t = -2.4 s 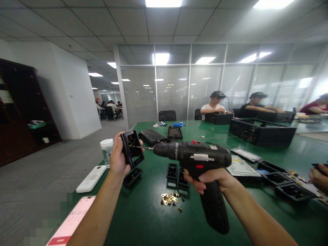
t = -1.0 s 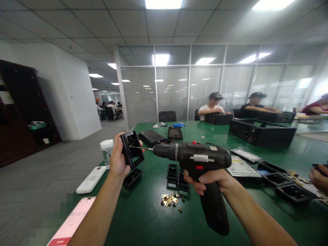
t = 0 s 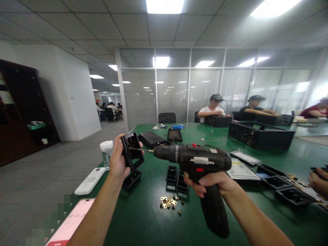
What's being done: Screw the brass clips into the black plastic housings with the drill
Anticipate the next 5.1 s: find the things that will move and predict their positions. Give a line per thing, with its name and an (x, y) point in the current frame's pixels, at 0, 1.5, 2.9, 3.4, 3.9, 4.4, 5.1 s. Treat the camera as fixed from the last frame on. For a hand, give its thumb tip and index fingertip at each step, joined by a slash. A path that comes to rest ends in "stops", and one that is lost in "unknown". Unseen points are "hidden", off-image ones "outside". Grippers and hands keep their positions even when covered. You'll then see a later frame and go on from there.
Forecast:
black cordless drill: (201, 167) (203, 167) (202, 167) (199, 170) (193, 163) (199, 161) (207, 166)
black plastic housing: (132, 151) (133, 151) (133, 152) (135, 154) (139, 151) (139, 151) (147, 208)
left hand: (121, 140)/(125, 137) (121, 140)/(126, 137) (122, 140)/(125, 137) (127, 142)/(129, 139) (131, 141)/(142, 140) (130, 142)/(138, 141) (149, 189)/(150, 196)
right hand: (202, 184)/(189, 180) (206, 185)/(191, 182) (203, 183)/(191, 180) (200, 187)/(188, 186) (194, 177)/(181, 175) (198, 175)/(185, 170) (204, 178)/(191, 174)

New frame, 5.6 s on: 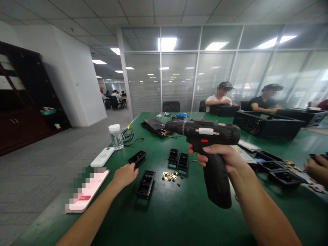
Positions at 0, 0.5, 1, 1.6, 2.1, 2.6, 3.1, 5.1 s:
black cordless drill: (208, 140) (208, 141) (207, 142) (208, 140) (187, 154) (188, 165) (190, 173) (165, 150)
black plastic housing: (146, 184) (146, 184) (146, 184) (146, 184) (146, 184) (154, 182) stops
small brass screw: (134, 173) (145, 170) (157, 168) hidden hidden hidden hidden hidden
left hand: (137, 169)/(136, 170) (124, 175)/(129, 177) (157, 172)/(161, 173) (169, 171)/(169, 168) (146, 180)/(149, 170) (152, 174)/(149, 173) (153, 176)/(151, 173) (148, 137)/(162, 152)
right hand: (204, 150)/(191, 147) (206, 151)/(193, 148) (204, 153)/(195, 150) (206, 150)/(192, 145) (184, 166)/(177, 164) (182, 175)/(182, 177) (185, 183)/(186, 183) (174, 167)/(173, 163)

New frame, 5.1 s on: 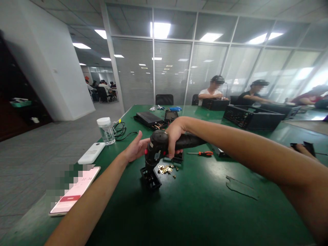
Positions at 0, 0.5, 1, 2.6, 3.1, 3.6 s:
black cordless drill: (162, 144) (149, 138) (149, 138) (149, 136) stops
left hand: (143, 131)/(158, 146) (160, 145)/(162, 145) (156, 141)/(158, 147) (133, 129)/(158, 148) (136, 129)/(160, 145) (137, 131)/(159, 143)
right hand: (173, 161)/(171, 158) (155, 150)/(159, 148) (155, 148)/(158, 148) stops

